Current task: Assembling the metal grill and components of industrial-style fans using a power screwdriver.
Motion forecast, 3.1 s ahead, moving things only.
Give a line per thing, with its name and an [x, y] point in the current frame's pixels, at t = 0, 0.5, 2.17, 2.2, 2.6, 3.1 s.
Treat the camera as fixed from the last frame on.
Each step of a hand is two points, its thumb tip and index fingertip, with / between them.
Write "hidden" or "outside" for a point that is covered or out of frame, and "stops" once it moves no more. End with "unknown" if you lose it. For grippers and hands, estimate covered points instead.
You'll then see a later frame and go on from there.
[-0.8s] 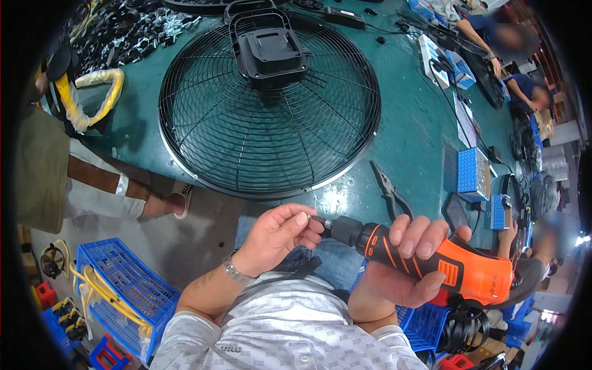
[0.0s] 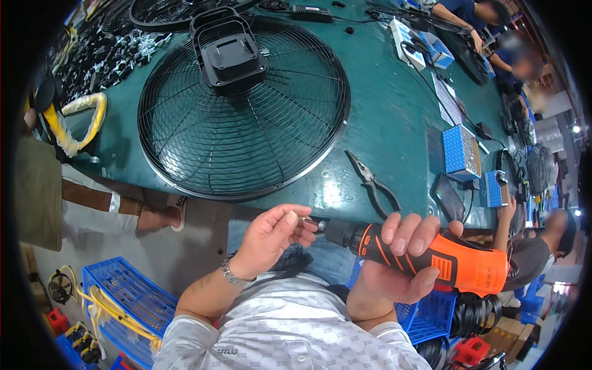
orange and black power screwdriver: [421, 253] [423, 249] [395, 229] [394, 230] [381, 226] [381, 229]
small metal screw: [303, 219] [310, 208] [274, 191] [273, 191] [265, 189] [265, 190]
left hand: [290, 214]/[310, 212] [278, 240]/[277, 223] [216, 221]/[209, 219] [215, 221]/[207, 218] [210, 216]/[199, 211] [222, 224]/[209, 218]
right hand: [436, 284]/[463, 218] [436, 275]/[461, 209] [406, 255]/[438, 185] [404, 253]/[435, 185] [382, 252]/[419, 181] [378, 262]/[431, 181]

